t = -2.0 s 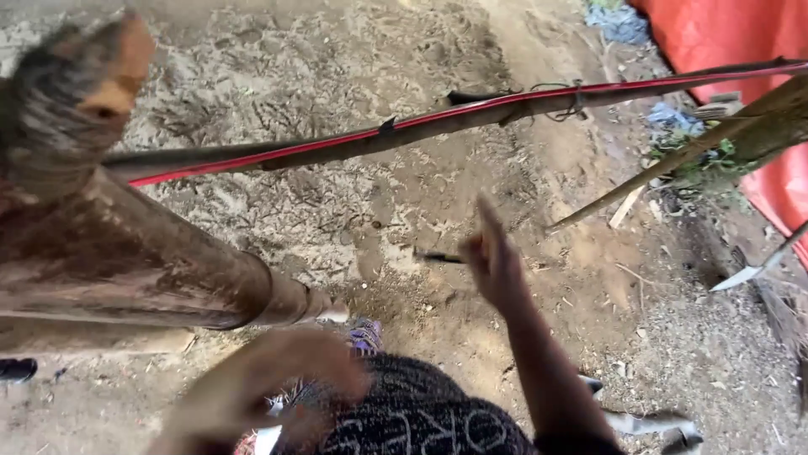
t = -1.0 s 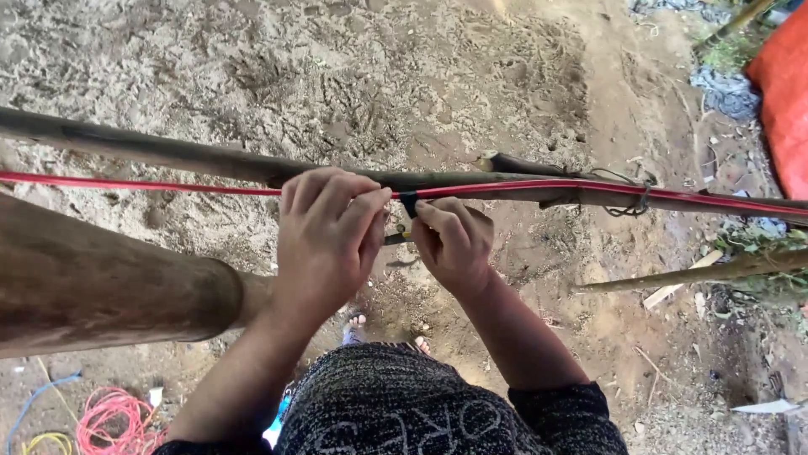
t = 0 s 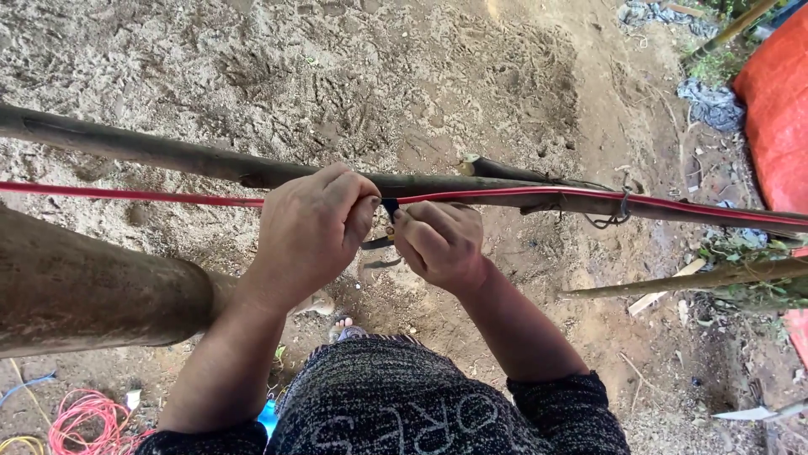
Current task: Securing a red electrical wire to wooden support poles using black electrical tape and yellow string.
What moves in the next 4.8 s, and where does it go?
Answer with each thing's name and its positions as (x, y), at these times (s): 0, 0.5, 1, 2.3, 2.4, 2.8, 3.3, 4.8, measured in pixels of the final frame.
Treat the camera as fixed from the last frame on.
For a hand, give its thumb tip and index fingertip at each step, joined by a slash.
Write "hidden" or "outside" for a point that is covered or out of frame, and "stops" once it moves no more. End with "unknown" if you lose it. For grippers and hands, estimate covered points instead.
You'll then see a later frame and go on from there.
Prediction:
red electrical wire: (436, 196) (445, 196) (429, 194) (469, 193) (465, 193) (431, 200) stops
short piece of black tape: (390, 207) (393, 208) (384, 192) (384, 203) (383, 203) (387, 210) stops
long black tape strips: (381, 243) (383, 258) (401, 234) (390, 237) (388, 237) (388, 247) stops
left hand: (374, 198)/(364, 202) (372, 196)/(367, 200) (372, 199)/(367, 201) (372, 197)/(372, 206) (369, 198)/(370, 206) (366, 199)/(370, 206) (370, 200)/(375, 201) (379, 181)/(373, 192)
right hand: (396, 215)/(403, 230) (400, 223)/(409, 236) (402, 180)/(400, 187) (401, 197)/(396, 202) (401, 202)/(396, 205) (404, 223)/(397, 224) (405, 224)/(398, 227) (400, 235)/(395, 237)

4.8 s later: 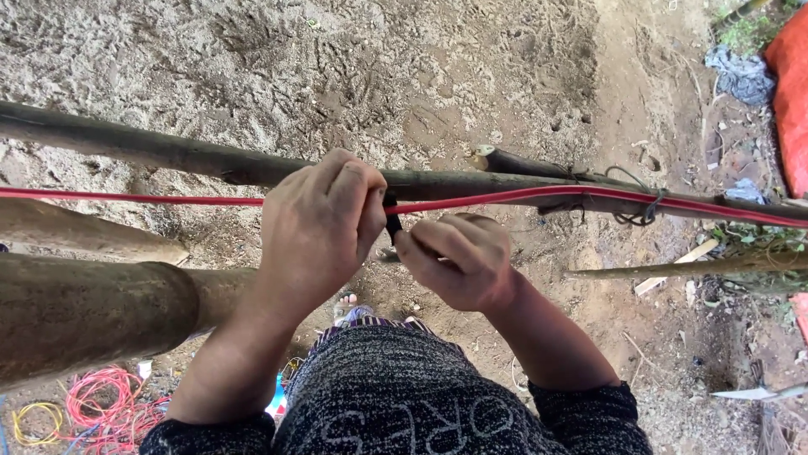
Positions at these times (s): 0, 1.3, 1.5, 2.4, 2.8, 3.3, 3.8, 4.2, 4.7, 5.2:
red electrical wire: (436, 205) (429, 196) (429, 194) (435, 187) (442, 185) (450, 188) (453, 192) (447, 194) (447, 186) (450, 193)
short piece of black tape: (393, 221) (376, 196) (377, 194) (388, 184) (389, 187) (397, 190) (396, 198) (393, 207) (387, 195) (387, 197)
long black tape strips: (393, 257) (391, 246) (392, 238) (456, 242) (490, 292) (567, 328) (552, 339) (395, 290) (363, 259) (348, 252)
left hand: (380, 185)/(373, 197) (377, 197)/(356, 206) (377, 195)/(359, 196) (387, 192)/(388, 155) (388, 205)/(390, 161) (397, 205)/(401, 187) (406, 224)/(401, 167) (394, 189)/(391, 188) (393, 171)/(385, 184) (392, 180)/(380, 188)
right hand: (403, 244)/(398, 246) (387, 183)/(395, 188) (381, 171)/(381, 146) (466, 170)/(467, 162) (497, 242)/(495, 226) (582, 285)/(580, 274) (555, 295)/(553, 282) (398, 240)/(390, 224) (383, 201)/(370, 224) (377, 204)/(371, 222)

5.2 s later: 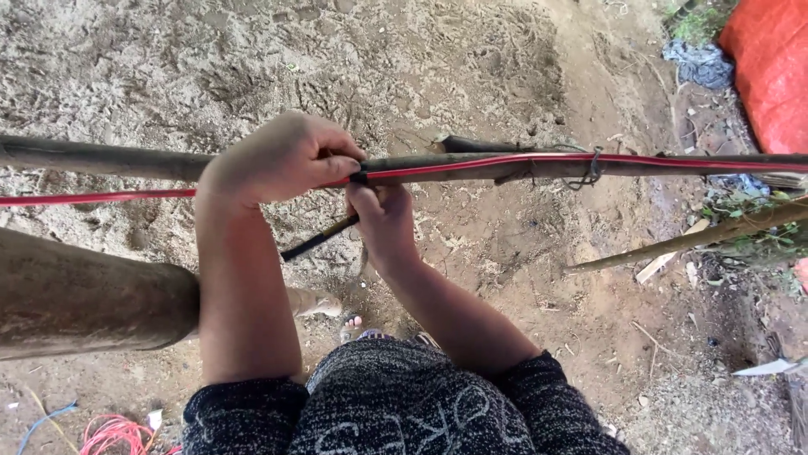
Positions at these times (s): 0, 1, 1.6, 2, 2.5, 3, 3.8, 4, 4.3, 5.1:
long black tape strips: (332, 231) (337, 234) (360, 241) (414, 292) (472, 335) (462, 328) (504, 261) (510, 292) (507, 286) (461, 248)
left hand: (359, 157)/(352, 168) (355, 150)/(354, 165) (363, 156)/(357, 162) (319, 127)/(317, 134) (354, 187)/(344, 147) (362, 184)/(360, 149) (445, 262)/(446, 214) (492, 302)/(520, 273) (479, 290)/(482, 285) (423, 256)/(430, 237)
right hand: (353, 186)/(349, 203) (370, 179)/(354, 205) (385, 196)/(375, 211) (431, 255)/(420, 249) (490, 310)/(481, 303) (477, 302)/(467, 298) (524, 272)/(531, 250) (540, 295)/(538, 290) (521, 292)/(528, 271) (467, 258)/(460, 260)

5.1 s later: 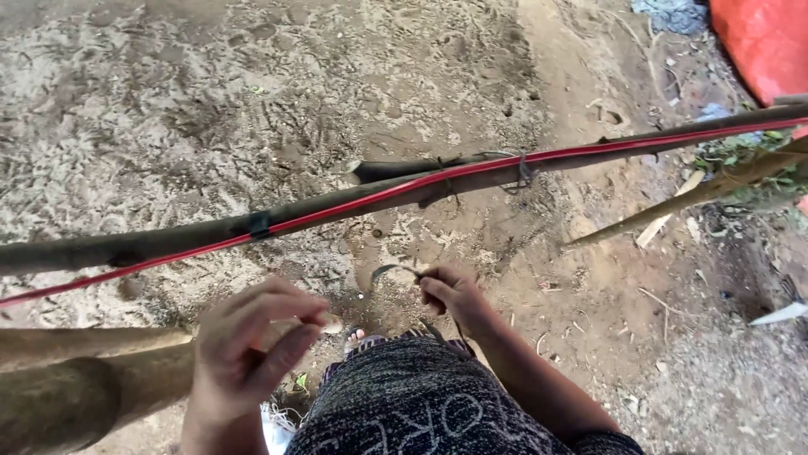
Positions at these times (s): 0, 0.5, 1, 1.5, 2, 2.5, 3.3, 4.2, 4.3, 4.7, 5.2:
long black tape strips: (414, 273) (451, 314) (546, 341) (520, 308) (517, 303) (553, 318) (715, 387) (794, 282) (793, 289) outside outside
left hand: (317, 330)/(321, 309) (513, 260)/(545, 191) (466, 295)/(467, 282) (436, 277)/(438, 264) (474, 225)/(466, 200) (666, 314)/(695, 267) (739, 162)/(715, 125) outside outside outside outside
right hand: (422, 282)/(415, 286) (455, 325)/(448, 327) (551, 364)/(540, 357) (524, 321)/(512, 310) (524, 331)/(513, 320) (549, 337)/(540, 327) (723, 401)/(712, 394) (794, 296)/(784, 300) (797, 298)/(788, 304) outside outside

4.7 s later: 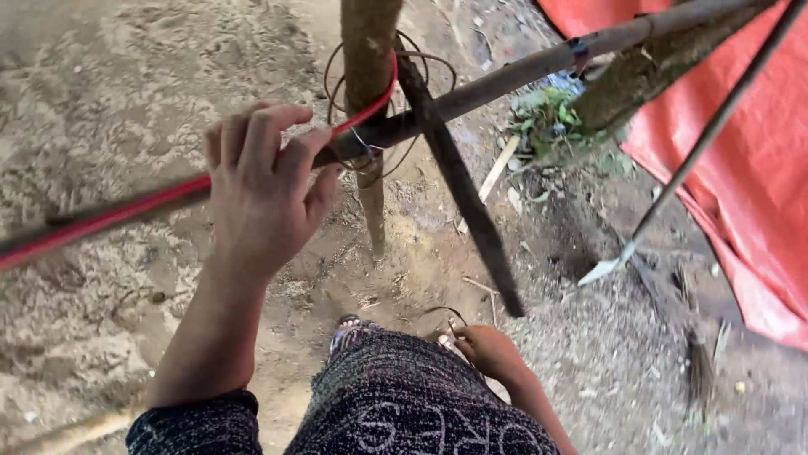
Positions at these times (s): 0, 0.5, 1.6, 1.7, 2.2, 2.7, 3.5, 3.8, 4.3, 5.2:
long black tape strips: (454, 318) (510, 335) (514, 205) (540, 228) (463, 246) (363, 230) (396, 275) (422, 237) (476, 235) (473, 151)
yellowish-brown string: (353, 107) (353, 107) (348, 82) (349, 89) (354, 144) (361, 162) (358, 165) (355, 160) (343, 147) (336, 113)
left hand: (339, 154)/(325, 141) (408, 196)/(377, 180) (294, 103)/(288, 112) (298, 118)/(289, 129) (330, 176)/(338, 202) (349, 199)/(357, 215) (361, 198)/(367, 210) (316, 183)/(309, 199) (256, 97)/(241, 76) (335, 2)/outside
right hand: (452, 343)/(455, 344) (510, 347)/(516, 349) (496, 126)/(495, 141) (501, 118)/(504, 138) (451, 173)/(447, 184) (356, 201)/(355, 205) (357, 217)/(363, 227) (404, 194)/(414, 216) (440, 173)/(433, 174) (417, 67)/(399, 49)

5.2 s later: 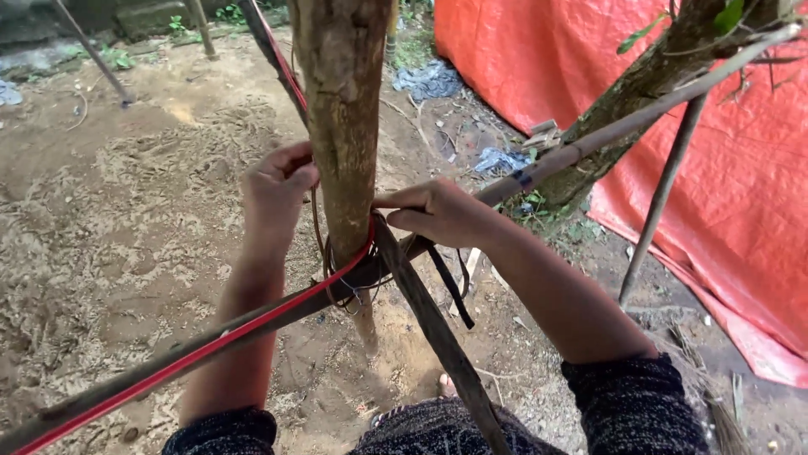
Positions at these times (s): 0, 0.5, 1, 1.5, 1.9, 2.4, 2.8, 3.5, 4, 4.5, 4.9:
long black tape strips: (448, 281) (448, 279) (453, 266) (421, 280) (415, 280) (414, 341) (423, 340) (414, 320) (437, 377) (393, 339) (396, 338)
yellowish-brown string: (322, 246) (329, 260) (337, 254) (425, 192) (419, 264) (382, 279) (384, 286) (357, 297) (378, 304) (367, 301) (366, 303)
left hand: (317, 169)/(315, 145) (333, 154)/(322, 146) (373, 168)/(361, 166) (358, 202)/(375, 193) (252, 284)/(260, 279) (404, 301)/(412, 278) (387, 299)/(392, 309) (371, 320)/(365, 320) (375, 321)/(372, 337) (373, 322)/(373, 330) (380, 319)/(376, 328)
right hand: (390, 218)/(373, 202) (393, 219)/(364, 188) (389, 219)/(363, 187) (415, 233)/(415, 224) (443, 289)/(429, 277) (439, 336)/(427, 335) (426, 345)/(424, 336) (425, 341)/(418, 341) (416, 303)/(422, 303) (387, 303)/(382, 307) (380, 301)/(377, 307)

